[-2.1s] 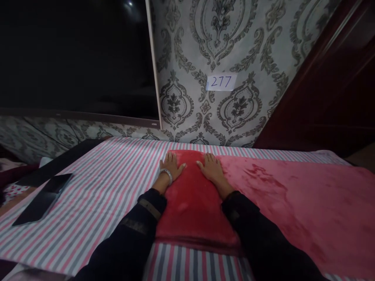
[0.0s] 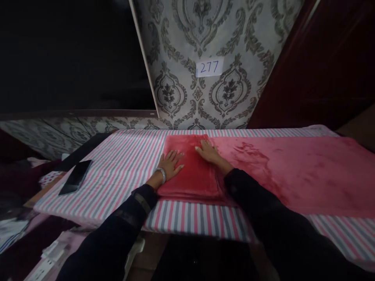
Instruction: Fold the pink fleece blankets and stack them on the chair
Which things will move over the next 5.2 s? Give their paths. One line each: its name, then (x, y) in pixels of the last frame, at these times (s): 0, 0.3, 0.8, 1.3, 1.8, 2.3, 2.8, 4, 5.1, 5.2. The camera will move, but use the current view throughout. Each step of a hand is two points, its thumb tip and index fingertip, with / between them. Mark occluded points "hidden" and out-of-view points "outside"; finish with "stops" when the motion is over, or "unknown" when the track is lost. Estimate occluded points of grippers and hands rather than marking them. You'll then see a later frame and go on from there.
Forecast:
pink fleece blanket: (258, 170) (258, 170) (258, 170) (258, 170) (258, 170) (258, 170) (258, 170) (270, 173) (227, 183) (226, 182)
left hand: (182, 165)/(182, 154) (182, 164)/(181, 153) (197, 170)/(197, 158) (176, 172)/(177, 163) (173, 193)/(180, 181) (198, 185)/(197, 170) (172, 194)/(170, 179) (164, 153)/(160, 148) (133, 166)/(131, 153) (134, 165)/(133, 154)
right hand: (195, 148)/(199, 141) (186, 172)/(197, 156) (190, 173)/(198, 157) (190, 175)/(198, 159) (210, 194)/(200, 183) (201, 180)/(199, 166) (201, 180)/(200, 166) (195, 191)/(186, 174) (153, 206)/(145, 192) (152, 207)/(145, 193)

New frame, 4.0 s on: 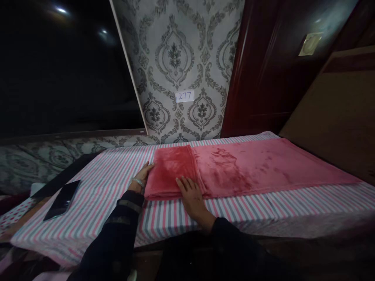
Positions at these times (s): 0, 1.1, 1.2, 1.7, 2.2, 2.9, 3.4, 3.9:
pink fleece blanket: (236, 167) (206, 177) (206, 177) (204, 176) (201, 173) (201, 173) (201, 173) (204, 170)
left hand: (156, 164)/(151, 161) (127, 179)/(125, 168) (128, 178)/(126, 169) (126, 167)/(125, 156) (152, 160)/(150, 152) (168, 166)/(165, 160) (164, 170)/(165, 160) (165, 168)/(162, 161)
right hand: (185, 193)/(176, 180) (148, 213)/(141, 201) (148, 214)/(140, 202) (149, 208)/(140, 195) (143, 218)/(138, 207) (299, 169)/(306, 162) (292, 162)/(295, 159) (286, 159)/(288, 162)

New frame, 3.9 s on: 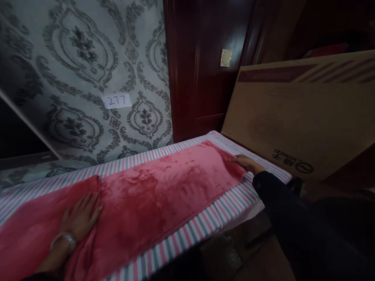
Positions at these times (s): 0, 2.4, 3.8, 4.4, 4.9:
pink fleece blanket: (141, 205) (119, 218) (105, 222) stops
right hand: (226, 161)/(228, 163) (142, 250)/(128, 237) (176, 207)/(173, 194) (179, 208)/(176, 198) (176, 184)/(174, 175)

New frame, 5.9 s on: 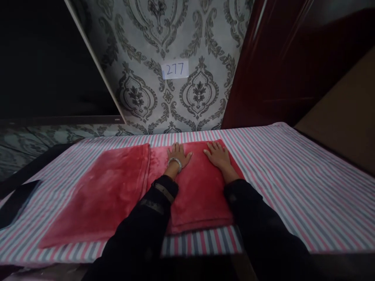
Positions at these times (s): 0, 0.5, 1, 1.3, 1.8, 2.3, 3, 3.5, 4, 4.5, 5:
left hand: (191, 152)/(181, 144) (192, 154)/(182, 146) (206, 181)/(197, 163) (199, 187)/(194, 169) (205, 220)/(206, 197) (190, 229)/(193, 210) (136, 219)/(138, 198) (145, 220)/(148, 198) (150, 163)/(146, 155) (152, 158)/(151, 158) (160, 155)/(157, 148)
right hand: (204, 150)/(208, 144) (204, 149)/(207, 143) (213, 170)/(214, 158) (217, 175)/(217, 162) (218, 205)/(214, 187) (216, 210)/(212, 193) stops

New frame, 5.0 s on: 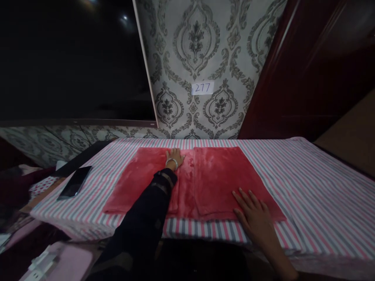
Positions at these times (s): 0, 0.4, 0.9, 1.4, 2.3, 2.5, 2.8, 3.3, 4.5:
pink fleece blanket: (190, 180) (190, 180) (190, 180) (190, 180) (188, 186) (187, 189) (194, 187) (199, 183) (225, 172)
left hand: (183, 154)/(180, 149) (184, 153)/(181, 150) (194, 193)/(186, 177) (128, 181)/(122, 173) (118, 193)/(118, 190) (122, 188)/(118, 186) (136, 183)/(127, 176) (152, 189)/(147, 176) (196, 187)/(189, 178)
right hand: (236, 206)/(231, 192) (237, 206)/(231, 191) (237, 206)/(233, 192) (214, 196)/(212, 177) (164, 215)/(167, 193) (164, 204)/(166, 187) (145, 167)/(153, 158) unknown

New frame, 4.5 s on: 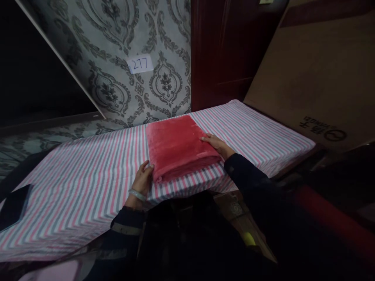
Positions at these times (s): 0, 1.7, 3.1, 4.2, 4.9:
pink fleece blanket: (180, 146) (143, 168) (165, 163) (167, 162) (170, 163)
left hand: (155, 165)/(149, 160) (113, 180)/(100, 175) (121, 183)/(118, 190) (123, 157)/(125, 161) (133, 144)/(134, 145)
right hand: (200, 141)/(198, 138) (177, 136)/(179, 139) (193, 162)/(195, 162) (189, 142)/(192, 139) (189, 135)/(188, 137)

